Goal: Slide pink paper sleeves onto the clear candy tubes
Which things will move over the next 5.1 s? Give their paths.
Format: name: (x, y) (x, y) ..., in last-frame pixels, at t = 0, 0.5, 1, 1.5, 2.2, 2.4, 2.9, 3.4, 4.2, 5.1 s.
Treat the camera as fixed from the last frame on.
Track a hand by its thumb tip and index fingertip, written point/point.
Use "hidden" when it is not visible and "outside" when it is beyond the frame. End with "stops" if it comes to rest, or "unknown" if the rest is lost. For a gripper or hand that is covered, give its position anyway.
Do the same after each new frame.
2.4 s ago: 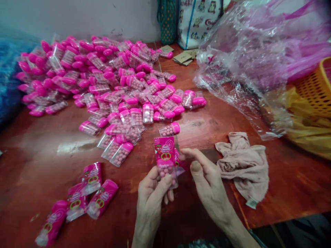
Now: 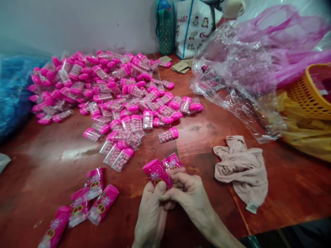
pink printed sleeve: hidden hidden hidden hidden hidden hidden hidden (185, 158) (175, 168) (170, 174)
small stack of flat pink sleeves: (173, 163) (173, 163) (173, 163) (173, 163) (176, 164) (176, 165) (167, 168) (165, 170) (158, 164) (158, 164)
right hand: (159, 193)/(159, 186) (228, 170)/(227, 157) (241, 166)/(232, 162) (241, 160)/(232, 160) (181, 166)/(183, 171) (182, 165)/(182, 166) (180, 169)/(175, 165) (190, 161)/(187, 164) (181, 167)/(177, 170) (174, 178)/(179, 196)

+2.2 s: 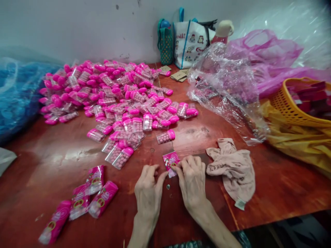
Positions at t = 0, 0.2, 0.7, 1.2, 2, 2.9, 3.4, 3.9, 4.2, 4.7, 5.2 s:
pink printed sleeve: hidden hidden hidden (180, 156) (170, 165) (166, 170) (164, 169) (165, 166) (166, 167) (169, 172) (158, 174)
small stack of flat pink sleeves: (172, 163) (172, 163) (163, 165) (161, 167) (155, 160) stops
left hand: (166, 171)/(162, 169) (165, 171)/(162, 169) (165, 168)/(166, 170) (165, 169)/(160, 165) (165, 165)/(161, 157) (166, 167)/(163, 166) (163, 165)/(162, 172) (164, 167)/(158, 161) (162, 169)/(160, 171) (170, 173)/(172, 173) (151, 162)/(151, 165)
right hand: (177, 165)/(178, 170) (177, 164)/(178, 165) (174, 167)/(171, 163) (184, 159)/(181, 162) (176, 164)/(172, 168) (169, 174)/(173, 190) (162, 176)/(166, 187) (169, 172)/(166, 170) (172, 171)/(167, 173) (176, 179)/(179, 193) (168, 184)/(167, 175)

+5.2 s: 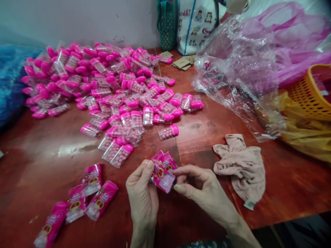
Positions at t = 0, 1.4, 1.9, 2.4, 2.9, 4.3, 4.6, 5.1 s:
clear candy tube with pink cap: (169, 132) (169, 132) (169, 132) (178, 140) (182, 160) (163, 174) (161, 171) (164, 174)
pink printed sleeve: (162, 176) (168, 175) (163, 179) (138, 168) (142, 168) (140, 161) (140, 159) (145, 156)
left hand: (154, 162)/(154, 165) (159, 168)/(165, 168) (153, 164)/(156, 164) (127, 161)/(126, 159) (128, 161)/(131, 164) (145, 161)/(154, 159) (144, 165)/(156, 160) (153, 165)/(159, 159)
right hand: (174, 188)/(172, 177) (180, 175)/(176, 171) (174, 175)/(162, 170) (167, 150)/(165, 149) (188, 169)/(183, 157) (170, 187)/(162, 165) (171, 187)/(164, 164) (174, 186)/(167, 164)

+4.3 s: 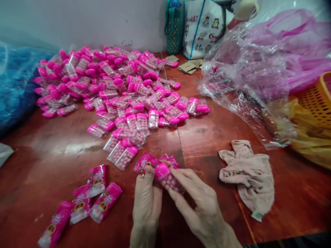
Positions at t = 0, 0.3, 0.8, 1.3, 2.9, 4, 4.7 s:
clear candy tube with pink cap: (169, 179) (167, 176) (171, 178) (176, 177) (190, 177) (191, 179) (182, 173)
pink printed sleeve: (146, 165) (147, 163) (152, 160) (163, 158) (204, 161) (200, 165) (189, 162)
left hand: (151, 164)/(160, 163) (151, 169)/(162, 164) (159, 170)/(165, 163) (168, 169)/(175, 164) (198, 185)/(195, 191) unknown
right hand: (176, 192)/(169, 170) (177, 192)/(171, 169) (180, 192)/(174, 169) (182, 191)/(178, 170) (193, 168)/(187, 172) (185, 175)/(182, 177) (184, 173)/(178, 184)

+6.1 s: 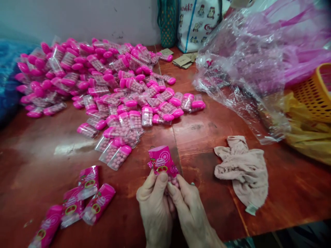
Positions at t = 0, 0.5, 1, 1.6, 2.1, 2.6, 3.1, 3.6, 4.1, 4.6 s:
clear candy tube with pink cap: (167, 175) (174, 171) (169, 171) (173, 177) (172, 180) (171, 182) (171, 179) (174, 190) (176, 189) (186, 180)
pink printed sleeve: (162, 163) (171, 161) (167, 163) (172, 173) (171, 176) (170, 179) (170, 175) (174, 187) (176, 186) (186, 178)
left hand: (168, 173)/(167, 179) (173, 167)/(180, 164) (169, 167)/(180, 167) (168, 183)/(182, 170) unknown
right hand: (168, 186)/(168, 193) (173, 179)/(173, 193) (169, 184)/(168, 200) (179, 201)/(168, 191) unknown

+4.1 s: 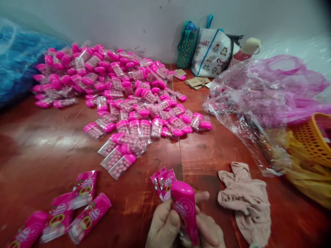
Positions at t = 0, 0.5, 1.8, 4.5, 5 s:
clear candy tube with pink cap: (185, 213) (196, 204) (194, 211) hidden hidden
pink printed sleeve: (185, 209) (197, 201) (194, 208) hidden hidden
left hand: (177, 213)/(195, 206) (190, 221)/(188, 201) (193, 200)/(203, 198) unknown
right hand: (186, 227)/(179, 227) (199, 207)/(195, 191) (215, 183)/(205, 186) (247, 204)/(251, 187) (258, 203)/(253, 190)

